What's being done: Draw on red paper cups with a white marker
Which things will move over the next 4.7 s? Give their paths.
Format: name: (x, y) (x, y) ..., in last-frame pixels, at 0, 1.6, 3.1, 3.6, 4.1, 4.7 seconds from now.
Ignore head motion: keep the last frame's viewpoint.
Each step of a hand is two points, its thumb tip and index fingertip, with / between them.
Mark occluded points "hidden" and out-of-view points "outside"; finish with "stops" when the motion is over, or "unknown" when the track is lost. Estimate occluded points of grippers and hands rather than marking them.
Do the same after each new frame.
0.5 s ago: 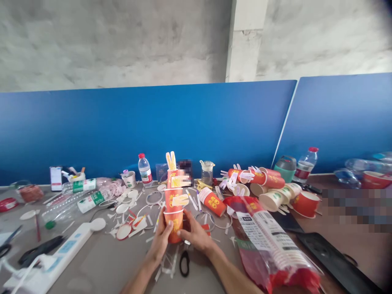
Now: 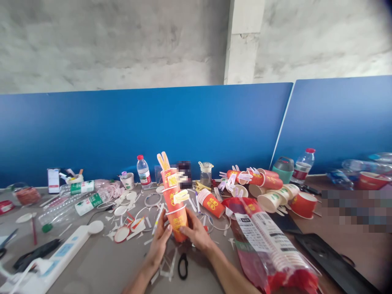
stacked red cup craft with paper ears: (175, 203) (241, 155) (249, 171) stops
stack of red paper cups: (211, 203) (211, 203) (211, 203) (211, 203) (211, 203) (190, 199)
left hand: (168, 222)/(165, 208) (172, 222)/(174, 221) (175, 226)/(178, 230) (173, 227)/(178, 232) (172, 227)/(177, 231) (167, 221)/(170, 214)
right hand: (178, 228)/(178, 208) (240, 172)/(241, 172) (199, 175)/(199, 176) unknown

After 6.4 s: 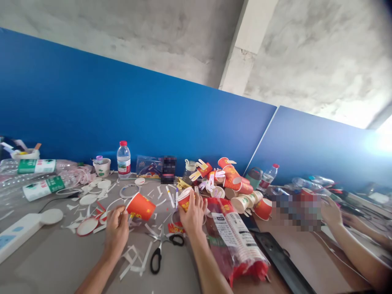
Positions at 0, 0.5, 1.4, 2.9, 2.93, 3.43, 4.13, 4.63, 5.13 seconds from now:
red paper cup with gold print: (141, 207) (144, 209) (143, 220) (143, 225) (142, 226) (143, 232) (152, 260) (163, 291) (144, 200)
white marker with purple end: (177, 198) (177, 198) (156, 224) (172, 212) (171, 213) (169, 213) (164, 215) (165, 216) (168, 213)
purple marker cap: hidden hidden hidden (161, 219) (161, 220) (160, 221) (155, 223) (156, 225) (159, 222)
left hand: (125, 207)/(127, 210) (129, 209)/(130, 211) (145, 210)/(140, 204) (145, 210)/(141, 203) (145, 210)/(141, 203) (144, 218)/(145, 204) (159, 225)/(158, 221) (160, 269)/(162, 241) (139, 194)/(143, 192)
right hand: (182, 205)/(188, 190) (187, 204)/(190, 191) (157, 223)/(153, 218) (182, 197)/(182, 209) (181, 196)/(182, 209) (176, 197)/(174, 206) (171, 202)/(169, 207) (174, 199)/(172, 206) (175, 200)/(175, 205)

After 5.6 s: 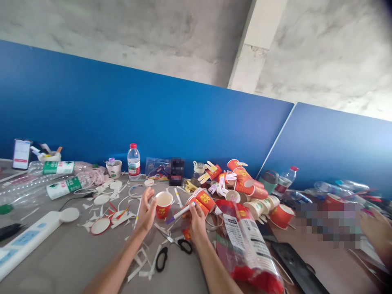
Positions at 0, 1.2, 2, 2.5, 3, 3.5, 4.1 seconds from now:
white marker with purple end: (181, 212) (182, 212) (181, 215) (197, 204) (187, 210) (179, 212) (183, 210)
purple marker cap: (170, 220) hidden hidden (156, 218) hidden hidden hidden
left hand: (156, 194)/(154, 189) (174, 223)/(179, 218) (172, 228)/(179, 219) (163, 212)/(163, 208) (164, 205)/(154, 197) unknown
right hand: (187, 201)/(187, 206) (178, 211)/(175, 216) (175, 211)/(174, 218) (198, 199)/(199, 208) (178, 208)/(178, 202) (169, 222)/(169, 204) (171, 220)/(175, 201)

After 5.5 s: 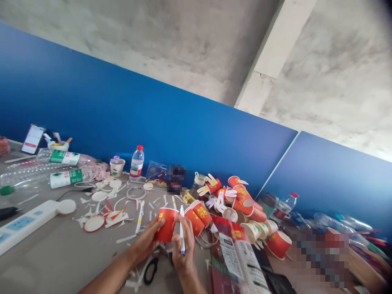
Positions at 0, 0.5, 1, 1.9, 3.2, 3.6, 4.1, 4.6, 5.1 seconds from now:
right hand: (175, 236)/(175, 219) (179, 228)/(172, 227) (178, 226)/(174, 228) (184, 224)/(177, 228) (186, 223)/(178, 227) (178, 226)/(171, 225) (178, 224)/(170, 226) (178, 225)/(169, 224) (181, 222)/(173, 227)

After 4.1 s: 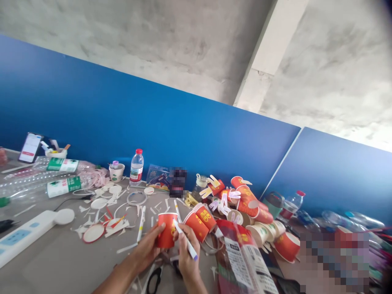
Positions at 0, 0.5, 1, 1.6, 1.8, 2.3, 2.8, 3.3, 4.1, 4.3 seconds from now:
left hand: (168, 224)/(169, 225) (173, 228)/(171, 226) (173, 228)/(171, 224) (171, 227)/(170, 222) (173, 230)/(172, 224) (171, 229)/(172, 227) (170, 227)/(171, 224) (173, 231)/(171, 226) (168, 225)/(168, 223) (168, 224)/(170, 221)
right hand: (180, 230)/(172, 233) (181, 231)/(171, 231) (184, 228)/(176, 233) (184, 230)/(175, 231) (182, 230)/(175, 232) (187, 226)/(179, 231) (184, 229)/(176, 231) (181, 228)/(175, 231) (187, 227)/(178, 230) (186, 227)/(177, 230)

